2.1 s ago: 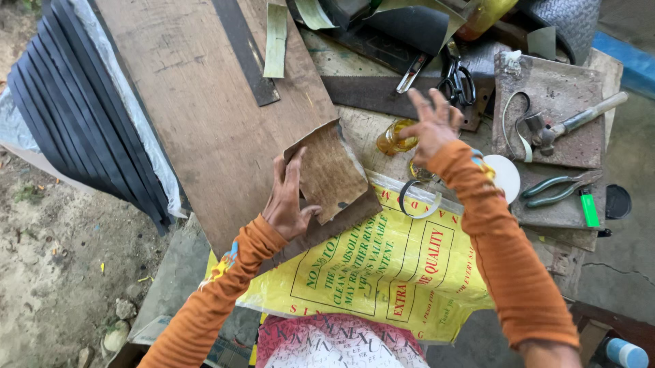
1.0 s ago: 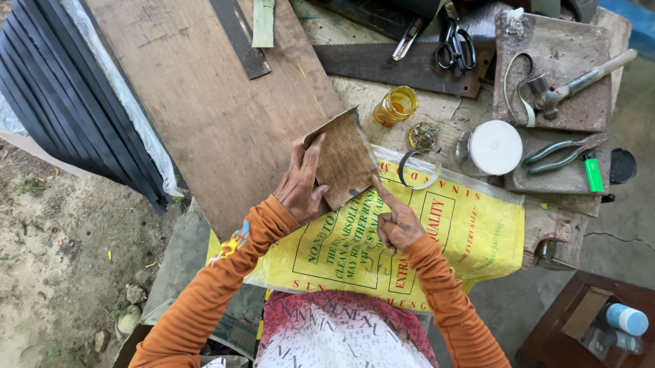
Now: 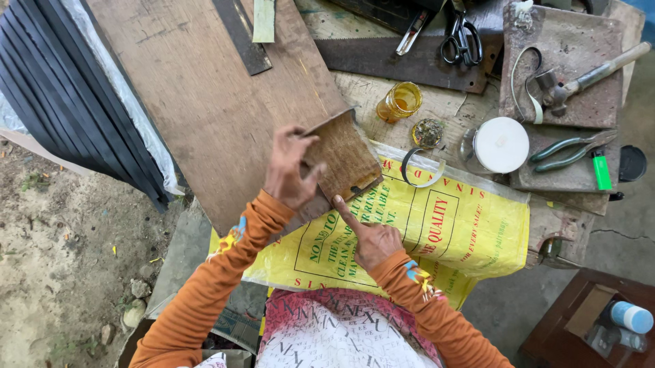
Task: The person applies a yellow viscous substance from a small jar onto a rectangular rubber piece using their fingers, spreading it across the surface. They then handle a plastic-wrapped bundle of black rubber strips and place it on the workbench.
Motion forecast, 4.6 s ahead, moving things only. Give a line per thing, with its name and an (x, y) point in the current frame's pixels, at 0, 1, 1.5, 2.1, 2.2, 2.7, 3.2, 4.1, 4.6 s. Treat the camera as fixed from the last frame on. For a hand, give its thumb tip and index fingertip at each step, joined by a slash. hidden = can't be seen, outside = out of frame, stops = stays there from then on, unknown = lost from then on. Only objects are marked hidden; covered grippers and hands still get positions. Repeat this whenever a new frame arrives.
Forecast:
brown rectangular rubber piece: (343, 158) (306, 170) (325, 145) (335, 161) (336, 163) (337, 162) (336, 162) (335, 153) (330, 170)
left hand: (324, 163)/(318, 136) (284, 133)/(288, 140) (306, 184)/(303, 133) (325, 199)/(310, 156) (323, 199)/(309, 159) (312, 194)/(309, 156) (313, 193)/(308, 156) (310, 182)/(309, 113) (304, 171)/(334, 130)
right hand: (366, 242)/(340, 199) (425, 134)/(404, 106) (445, 117)/(408, 102) (382, 230)/(371, 178) (384, 228)/(372, 176) (358, 241)/(333, 202) (353, 251)/(329, 202) (408, 196)/(406, 201) (416, 128)/(392, 105)

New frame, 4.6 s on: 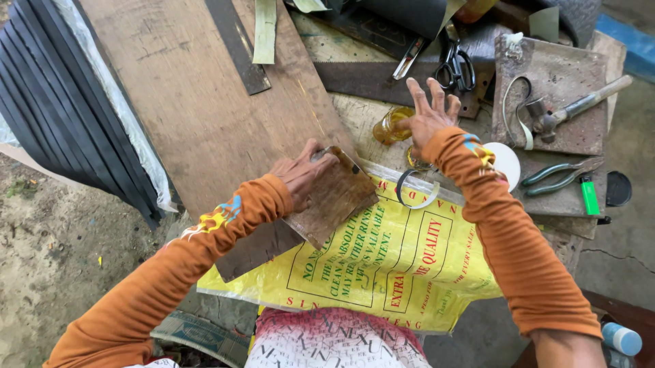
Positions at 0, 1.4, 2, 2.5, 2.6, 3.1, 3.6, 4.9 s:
left hand: (305, 196)/(337, 156) (320, 173)/(359, 156) (315, 178)/(357, 157) (319, 173)/(356, 157) (308, 183)/(348, 157) (317, 181)/(351, 155) (309, 184)/(351, 157) (321, 180)/(358, 159)
right hand: (418, 156)/(395, 131) (349, 266)/(325, 229) (354, 271)/(329, 229) (393, 244)/(373, 200) (390, 245)/(375, 200) (382, 242)/(366, 195) (383, 244)/(363, 198) (446, 138)/(407, 130)

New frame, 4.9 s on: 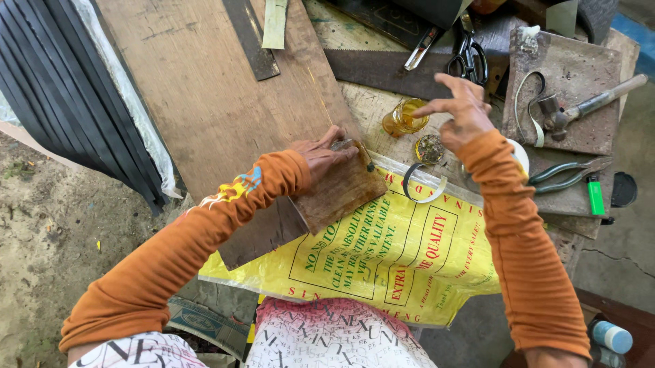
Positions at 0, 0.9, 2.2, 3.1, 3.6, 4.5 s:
right hand: (449, 128)/(409, 119) (348, 250)/(327, 210) (381, 233)/(370, 183) (377, 237)/(362, 191) (409, 229)/(400, 182) (447, 148)/(416, 117)

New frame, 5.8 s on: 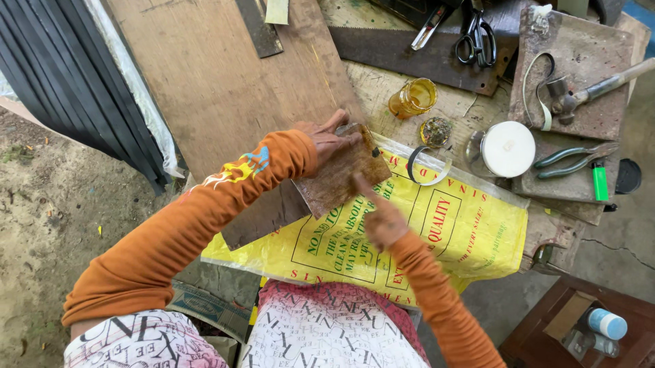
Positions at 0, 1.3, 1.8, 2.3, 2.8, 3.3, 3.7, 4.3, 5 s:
left hand: (314, 161)/(358, 134) (318, 161)/(359, 139) (312, 164)/(359, 139) (321, 159)/(364, 143) (322, 160)/(365, 142) (329, 158)/(362, 141) (324, 163)/(364, 142) (324, 164)/(360, 146) (311, 168)/(347, 147)
right hand: (369, 230)/(357, 179) (365, 225)/(344, 180) (410, 199)/(400, 182) (430, 138)/(410, 107) (473, 136)/(450, 133) (355, 230)/(341, 194) (367, 221)/(353, 184) (383, 214)/(368, 165) (451, 139)/(427, 116)

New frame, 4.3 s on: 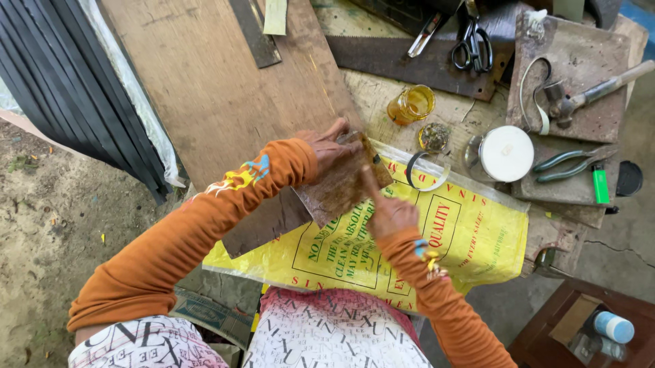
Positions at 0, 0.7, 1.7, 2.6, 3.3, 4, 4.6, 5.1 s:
left hand: (325, 162)/(361, 144) (312, 166)/(347, 145) (317, 161)/(351, 149) (316, 165)/(354, 145) (324, 160)/(357, 143) (314, 165)/(356, 143) (326, 165)/(361, 148) (317, 170)/(355, 148)
right hand: (384, 213)/(369, 164) (453, 137)/(429, 114) (414, 180)/(406, 152) (354, 220)/(329, 192) (351, 233)/(329, 190) (390, 214)/(368, 181) (439, 135)/(416, 109) (456, 156)/(441, 139)

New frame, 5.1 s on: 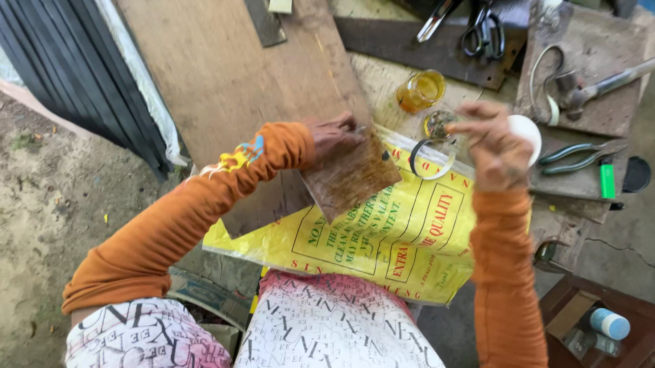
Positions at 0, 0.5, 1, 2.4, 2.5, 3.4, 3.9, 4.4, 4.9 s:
brown rectangular rubber piece: (350, 173) (349, 175) (347, 178) (351, 179) (351, 179) (351, 180) (353, 182) stops
left hand: (320, 165)/(359, 144) (328, 158)/(356, 146) (339, 155)/(358, 145) (322, 163)/(359, 146) (319, 163)/(360, 146) (321, 164)/(359, 146) (338, 164)/(357, 151) (323, 164)/(362, 149) (321, 170)/(360, 151)
right hand: (461, 154)/(447, 137) (368, 212)/(360, 158) (353, 234)/(329, 185) (451, 123)/(424, 102) (466, 112)/(431, 99) (345, 226)/(325, 188) (359, 219)/(343, 160) (385, 214)/(381, 157) (346, 242)/(325, 196)

